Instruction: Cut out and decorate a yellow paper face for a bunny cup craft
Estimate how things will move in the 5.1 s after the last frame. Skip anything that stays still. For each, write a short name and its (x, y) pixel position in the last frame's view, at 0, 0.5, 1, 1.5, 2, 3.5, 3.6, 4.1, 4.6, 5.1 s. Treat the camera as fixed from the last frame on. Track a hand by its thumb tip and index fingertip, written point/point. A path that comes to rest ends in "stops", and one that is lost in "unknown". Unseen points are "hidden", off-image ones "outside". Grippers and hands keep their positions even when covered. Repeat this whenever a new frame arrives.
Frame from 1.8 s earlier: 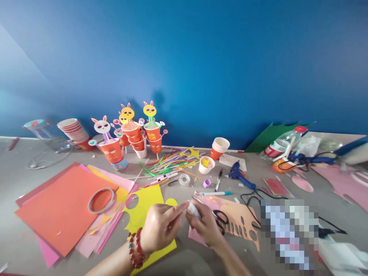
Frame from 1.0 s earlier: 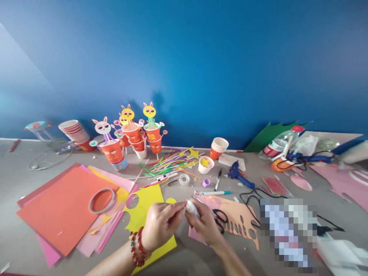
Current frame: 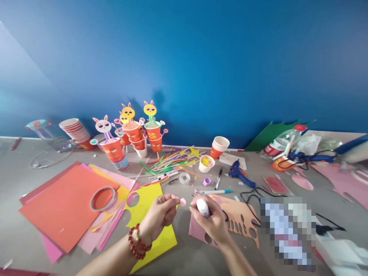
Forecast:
white glue stick: (203, 208) (194, 218) (187, 196) (175, 191) (174, 191) (174, 191) (176, 189) (182, 203) (174, 211) (181, 206)
small pink paper oval: (183, 202) (184, 206) hidden hidden hidden (169, 202) (169, 201) hidden hidden hidden
left hand: (180, 197)/(182, 205) (181, 201)/(180, 209) (166, 214)/(170, 211) (164, 215)/(166, 214) (164, 216)/(167, 212) (165, 214)/(168, 205) (164, 213)/(168, 204) (154, 192)/(172, 194) (153, 192)/(175, 189) (166, 209)/(167, 214)
right hand: (193, 206)/(194, 209) (193, 213)/(185, 213) (179, 201)/(182, 203) (170, 201)/(172, 199) (169, 200)/(173, 199) (170, 199)/(173, 197) (172, 196)/(174, 195) (175, 206)/(177, 208) (168, 216)/(170, 214) (171, 211)/(175, 212)

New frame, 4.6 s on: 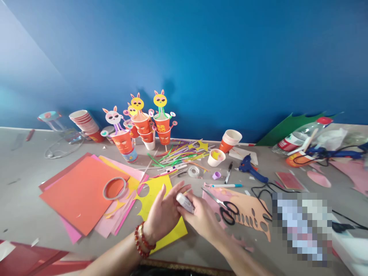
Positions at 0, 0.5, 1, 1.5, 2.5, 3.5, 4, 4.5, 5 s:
white glue stick: (185, 202) (194, 198) (194, 207) (195, 210) (194, 208) stops
left hand: (165, 184)/(187, 182) (179, 200)/(180, 205) (181, 202)/(191, 200) (178, 211)/(193, 201) (177, 211)/(191, 201) (177, 209)/(190, 199) (177, 210)/(190, 199) (178, 209)/(190, 198) (180, 207)/(190, 197)
right hand: (180, 207)/(181, 206) (184, 203)/(187, 204) (182, 211)/(186, 212) stops

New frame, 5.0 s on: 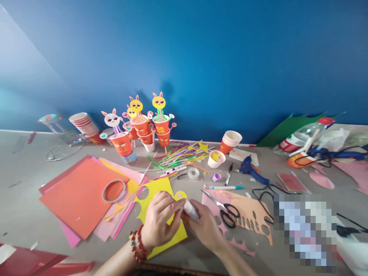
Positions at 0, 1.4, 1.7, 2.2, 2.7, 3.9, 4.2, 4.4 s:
white glue stick: (191, 211) (192, 211) (191, 211) (201, 206) (197, 212) (188, 189) stops
left hand: (178, 210)/(189, 201) (178, 207)/(187, 204) (178, 206)/(186, 204) (177, 199)/(179, 205) (183, 202)/(182, 213) (180, 221)/(186, 212) stops
right hand: (181, 212)/(187, 215) (181, 211)/(186, 216) (181, 211)/(186, 216) (189, 206)/(191, 210) (192, 212)/(188, 214) (182, 194)/(187, 195) stops

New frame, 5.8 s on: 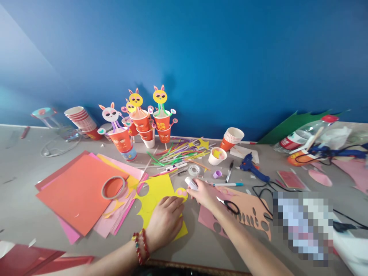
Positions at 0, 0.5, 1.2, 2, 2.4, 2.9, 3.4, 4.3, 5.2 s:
white glue stick: (191, 183) (189, 186) (188, 186) (188, 187) (188, 187) (188, 187) (188, 187) (189, 187) (191, 191)
left hand: (180, 216)/(187, 208) (182, 218)/(188, 208) (181, 217)/(187, 207) (181, 217)/(187, 208) (181, 217)/(187, 208) (181, 217)/(187, 207) (178, 212)/(183, 201) (177, 196)/(181, 196) (180, 191)/(181, 192)
right hand: (189, 189)/(190, 189) (182, 192)/(190, 190) (181, 191)/(189, 190) (182, 191)/(190, 192) (182, 191)/(191, 193) (181, 191)/(191, 193) (182, 190)/(190, 193) (183, 192)/(190, 194) (189, 199)/(187, 197)

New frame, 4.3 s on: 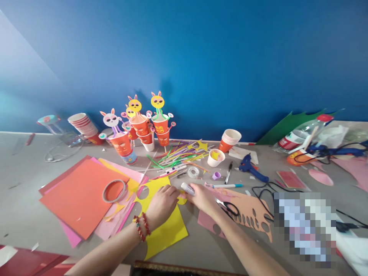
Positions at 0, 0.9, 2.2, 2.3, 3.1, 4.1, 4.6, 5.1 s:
white glue stick: (188, 189) (191, 193) (197, 194) (197, 196) (200, 200) (200, 200) (199, 199) (214, 203)
small pink paper oval: (183, 195) hidden (180, 199) (182, 202) (188, 204) (187, 203) (187, 203) hidden
left hand: (177, 198)/(180, 198) (179, 193)/(180, 194) (181, 196)/(179, 198) (183, 199)/(182, 201) (188, 204)/(189, 203) (186, 201)/(184, 208) (186, 200)/(183, 207) (178, 187)/(180, 190)
right hand: (182, 194)/(189, 196) (188, 200)/(186, 199) (188, 199)/(190, 200) (188, 202)/(190, 204) (191, 205)/(193, 206) (188, 201)/(190, 206) (190, 200)/(191, 205) (208, 195)/(208, 210)

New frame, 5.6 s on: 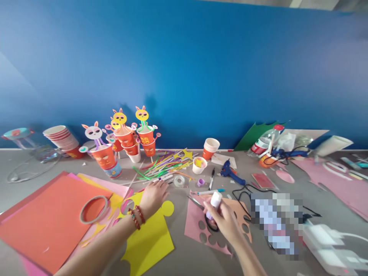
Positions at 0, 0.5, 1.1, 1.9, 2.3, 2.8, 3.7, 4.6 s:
white glue stick: (214, 205) (214, 209) (212, 209) (222, 180) (203, 199) (189, 204) hidden (199, 180)
purple glue stick cap: (201, 182) (201, 182) (201, 182) (204, 182) (194, 178) (189, 187) (188, 203) (202, 174)
left hand: (168, 190)/(169, 191) (187, 189)/(189, 192) (186, 192)/(187, 193) (200, 187)/(207, 186) (193, 178)/(195, 177) (186, 183)/(187, 180) (184, 204)/(189, 196) (166, 221)/(172, 221)
right hand: (206, 202)/(207, 207) (206, 208)/(210, 215) (203, 209)/(206, 215) (214, 181)/(214, 182) (200, 201)/(203, 207) (190, 210)/(189, 210) unknown

